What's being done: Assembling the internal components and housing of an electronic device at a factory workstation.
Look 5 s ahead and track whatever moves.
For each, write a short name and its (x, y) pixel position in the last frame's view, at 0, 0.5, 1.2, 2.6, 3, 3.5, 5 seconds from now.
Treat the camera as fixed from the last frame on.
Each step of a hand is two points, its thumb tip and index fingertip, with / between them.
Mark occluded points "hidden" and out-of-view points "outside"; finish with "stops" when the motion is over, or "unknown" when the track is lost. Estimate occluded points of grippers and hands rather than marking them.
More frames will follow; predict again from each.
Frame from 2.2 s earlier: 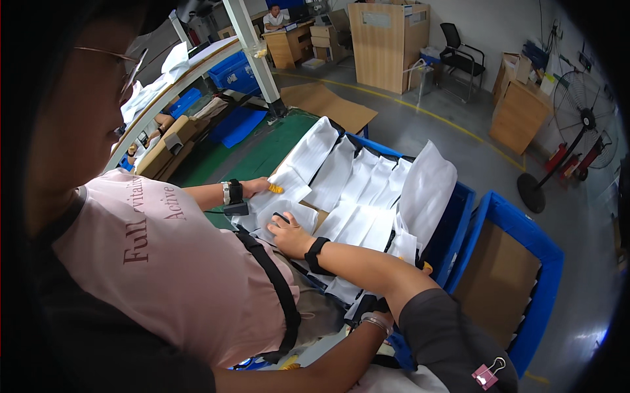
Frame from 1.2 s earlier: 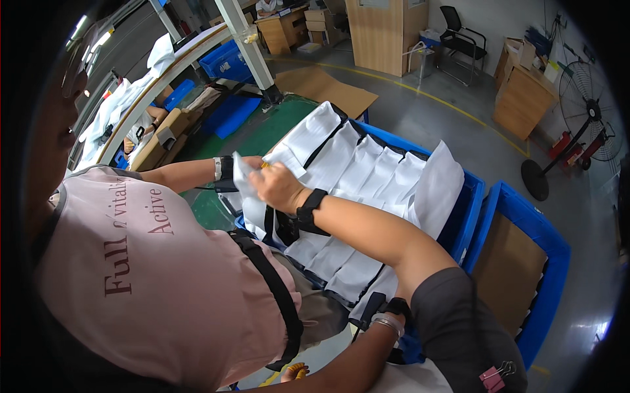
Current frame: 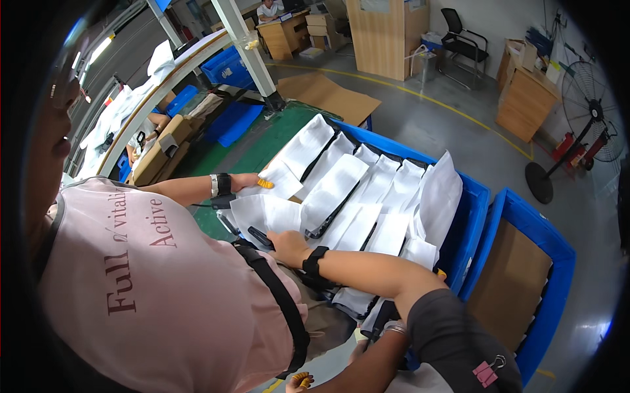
black plastic device housing: (262, 239) (270, 251) (257, 232) (486, 376) (467, 363) (453, 370) outside
left hand: (296, 369)/(297, 365) (297, 371)/(300, 367) (297, 377)/(301, 374) (404, 388)/(426, 364) (406, 391)/(423, 378) outside/(412, 388) outside
right hand: (266, 252)/(272, 240) (289, 266)/(284, 258) (262, 245)/(270, 239) (541, 377)/(541, 362) outside/(555, 389) unknown

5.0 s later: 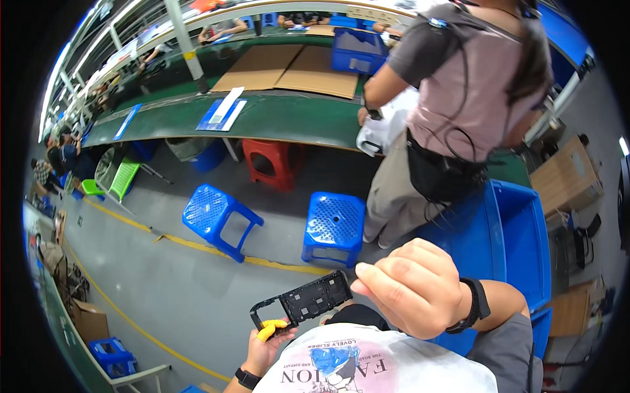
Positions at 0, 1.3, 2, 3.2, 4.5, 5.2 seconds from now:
black plastic device housing: (303, 303) (214, 181) hidden (269, 112) (264, 81) (397, 147)
left hand: (271, 324)/(284, 324) (185, 190)/(195, 193) unknown
right hand: (361, 284)/(372, 272) (211, 103)/(214, 92) (350, 61)/(352, 61) (401, 62)/(400, 63) (297, 79)/(294, 85) (397, 170)/(390, 169)

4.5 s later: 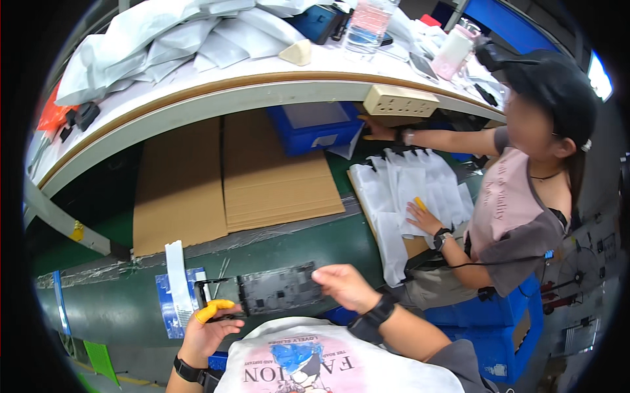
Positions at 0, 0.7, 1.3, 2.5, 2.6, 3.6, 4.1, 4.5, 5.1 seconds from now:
black plastic device housing: (262, 292) (402, 251) (397, 235) hidden hidden hidden hidden hidden hidden
left hand: (211, 308)/(228, 307) (228, 327)/(227, 316) (234, 344)/(233, 334) (152, 310)/(139, 316) (153, 309)/(140, 315) (153, 276)/(141, 259) (167, 272)/(157, 253) (164, 272)/(156, 256) (161, 271)/(153, 255)
right hand: (316, 274)/(309, 277) (413, 278)/(406, 279) (415, 257)/(407, 263) (259, 305)/(249, 284) (261, 301)/(250, 283) (269, 303)/(255, 280) (256, 302)/(254, 281) (290, 365)/(296, 363) (308, 360)/(309, 362)

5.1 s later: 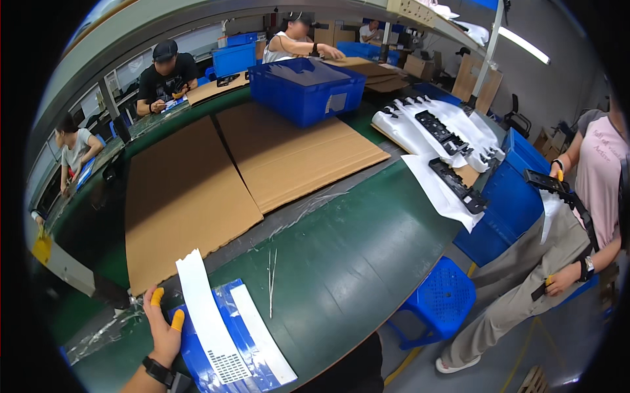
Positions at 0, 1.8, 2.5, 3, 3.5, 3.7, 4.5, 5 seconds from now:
metal tweezers: (272, 281) (272, 281) (270, 256) (299, 211) (329, 210) (323, 207) (310, 220) (308, 220)
left hand: (179, 313)/(161, 291) (173, 300)/(156, 288) (176, 307)/(159, 293) stops
right hand: (397, 369)/(399, 372) (293, 268)/(284, 257) (291, 257)/(292, 251) (307, 225)/(312, 211) (321, 220)/(325, 216) (316, 221)/(320, 218) (307, 233)/(313, 230) (310, 230)/(317, 231)

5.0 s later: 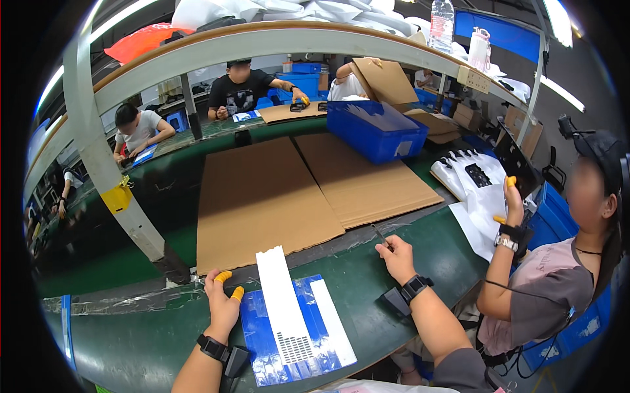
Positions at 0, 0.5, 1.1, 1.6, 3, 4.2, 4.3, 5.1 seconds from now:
black plastic device housing: hidden hidden hidden hidden (389, 187) (369, 186) (365, 186) (248, 321)
metal tweezers: (382, 237) (372, 245) (371, 245) (372, 246) (371, 246) (360, 208) (355, 212) (383, 309)
right hand: (378, 247)/(383, 248) (374, 256)/(379, 253) (374, 255)/(378, 251) (375, 255)/(379, 252) (375, 256)/(378, 252) (382, 205)/(380, 206) (377, 210)/(375, 210) (382, 289)/(363, 317)

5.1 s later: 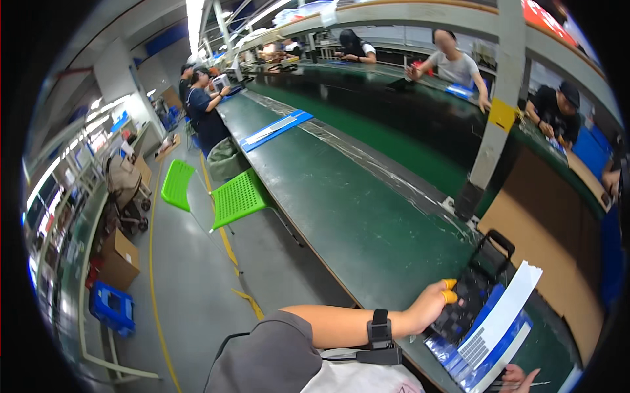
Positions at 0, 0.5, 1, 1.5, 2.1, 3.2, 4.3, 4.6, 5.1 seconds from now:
black plastic device housing: (471, 292) (490, 286) (500, 259) (498, 267) (496, 275) (495, 292) (496, 307) (497, 303) (496, 301)
metal tweezers: (522, 383) (532, 381) (534, 363) (526, 366) (527, 358) (521, 349) (515, 342) (513, 339) (511, 337)
left hand: (455, 294)/(463, 289) (470, 290)/(482, 277) (473, 283)/(485, 256) (481, 272)/(484, 257) (480, 275)/(484, 262) (487, 296)/(490, 282) (489, 306)/(491, 295) stops
right hand: (538, 370)/(510, 374) (547, 372)/(521, 367) (527, 352)/(530, 344) (520, 355)/(517, 352) (523, 349)/(522, 341) (506, 340)/(509, 339) unknown

